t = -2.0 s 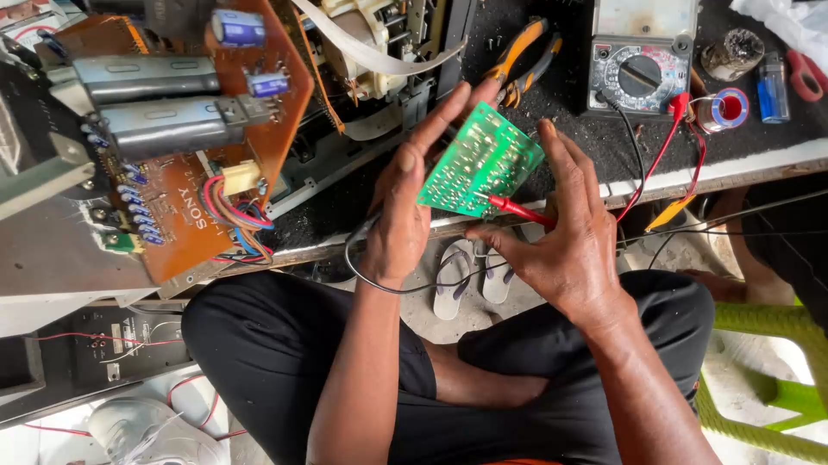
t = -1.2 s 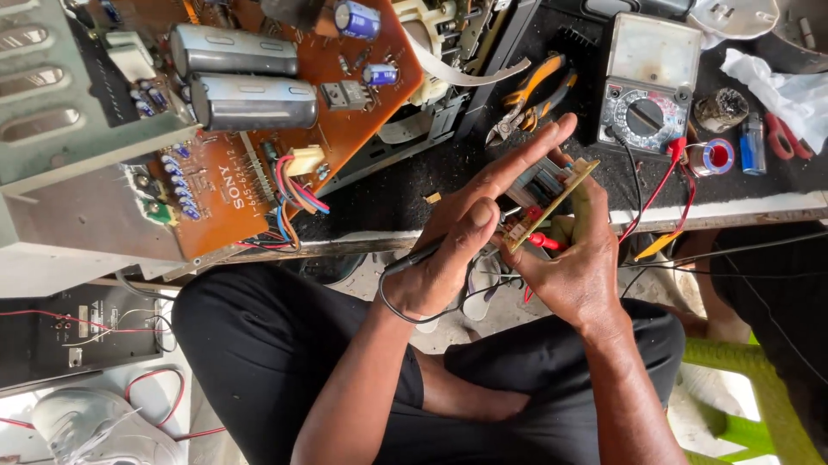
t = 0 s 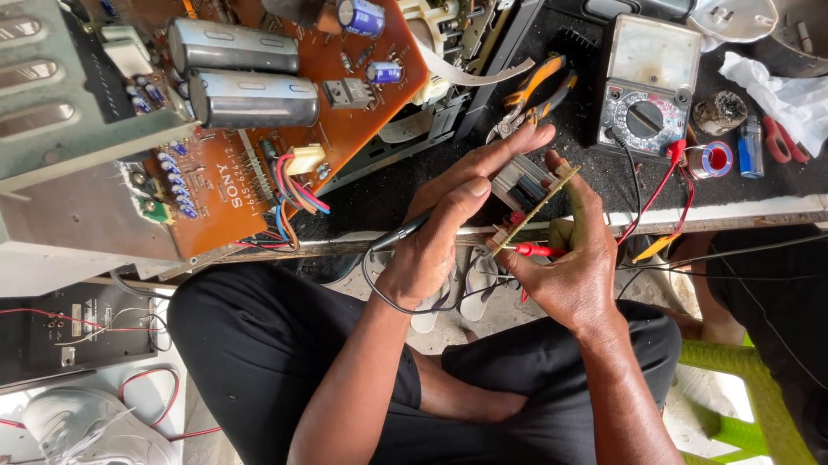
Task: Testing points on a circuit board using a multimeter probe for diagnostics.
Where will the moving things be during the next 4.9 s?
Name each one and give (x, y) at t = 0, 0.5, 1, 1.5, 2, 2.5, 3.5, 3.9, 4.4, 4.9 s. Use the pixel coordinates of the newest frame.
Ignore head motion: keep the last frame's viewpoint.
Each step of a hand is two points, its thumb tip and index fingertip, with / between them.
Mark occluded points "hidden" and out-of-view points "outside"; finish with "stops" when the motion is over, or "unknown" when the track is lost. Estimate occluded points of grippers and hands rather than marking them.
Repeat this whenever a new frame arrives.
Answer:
green circuit board: (532, 204) (510, 195) (497, 174) (490, 166) (494, 171) (490, 172) stops
red multimeter probe: (536, 249) (529, 247) (528, 232) (522, 221) (524, 224) (528, 228) (546, 209) (564, 169) (588, 190) (537, 240)
black multimeter probe: (404, 230) (392, 208) (398, 186) (386, 187) (399, 195) (389, 200) (386, 213) stops
left hand: (486, 184)/(536, 130) (476, 169)/(514, 103) (471, 136)/(498, 96) (454, 133)/(491, 96) (468, 147)/(490, 104) (459, 149)/(470, 100) (440, 151)/(456, 102) (439, 149)/(456, 99) (443, 148)/(461, 98) (445, 146)/(465, 98)
right hand: (494, 247)/(558, 162) (503, 242)/(552, 159) (502, 232)/(550, 143) (501, 221)/(547, 130) (496, 224)/(543, 135) (485, 227)/(544, 146) (493, 227)/(555, 140) (581, 178)/(580, 146) (583, 192)/(574, 176) (527, 235)/(525, 223)

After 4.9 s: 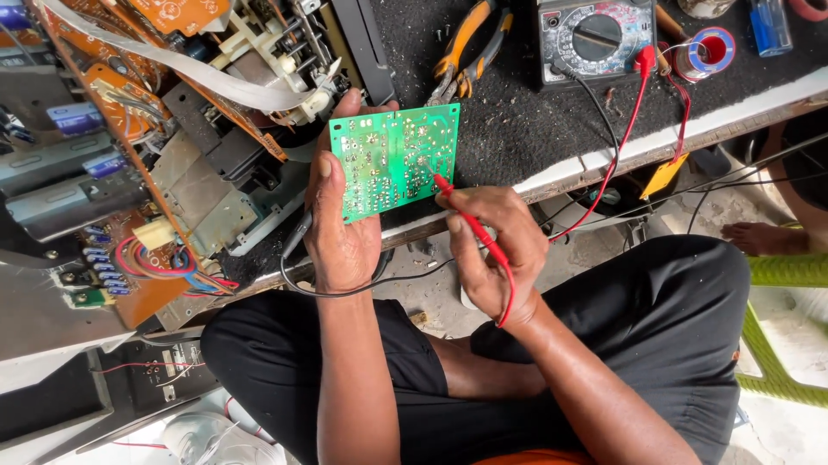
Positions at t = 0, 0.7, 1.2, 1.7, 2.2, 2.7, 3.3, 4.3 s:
red multimeter probe: (470, 220) (438, 216) (437, 216) (435, 217) (433, 216) (444, 217) outside outside
right hand: (456, 218)/(454, 205) (437, 230)/(426, 203) (436, 231)/(425, 201) (435, 232)/(424, 202) (433, 230)/(421, 202) (444, 234)/(432, 200) (569, 23)/(614, 25) (555, 23)/(618, 28)

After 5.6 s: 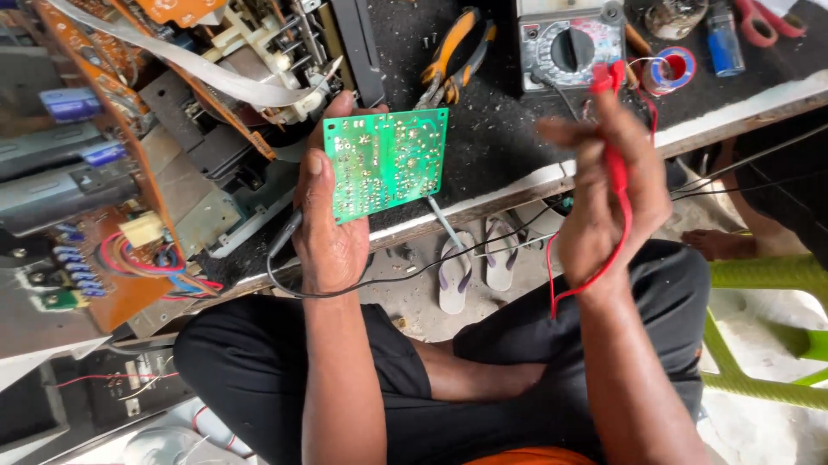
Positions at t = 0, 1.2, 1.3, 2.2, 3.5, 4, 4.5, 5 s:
red multimeter probe: (611, 139) (441, 193) (441, 193) (445, 189) (438, 185) stops
right hand: (594, 147)/(607, 101) (446, 199)/(436, 189) (444, 198)/(435, 189) (452, 200)/(440, 183) stops

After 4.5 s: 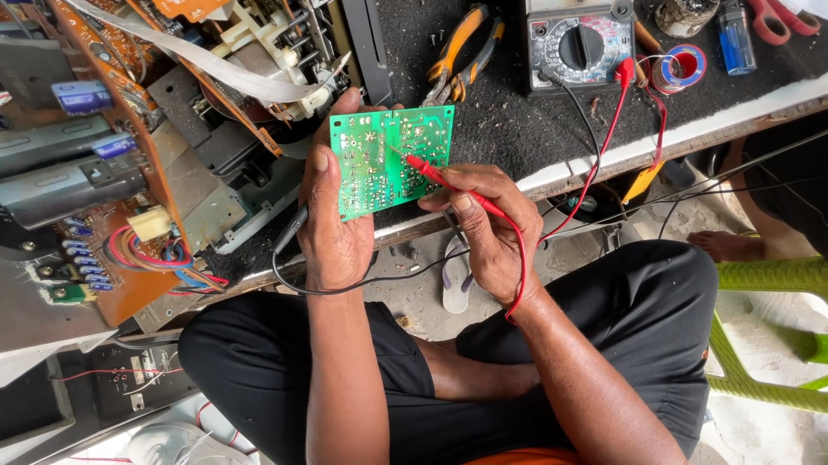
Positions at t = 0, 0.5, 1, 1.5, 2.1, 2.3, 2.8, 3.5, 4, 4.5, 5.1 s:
red multimeter probe: (450, 183) (449, 179) (444, 181) (445, 180) (448, 183) (448, 188) (447, 191) (446, 191) (445, 197) stops
right hand: (460, 199)/(445, 180) (456, 199)/(444, 177) (452, 198)/(440, 175) (449, 200)/(437, 176) (454, 199)/(442, 178) (458, 207)/(441, 185) (457, 206)/(439, 188) (457, 207)/(439, 189) (458, 213)/(441, 195) stops

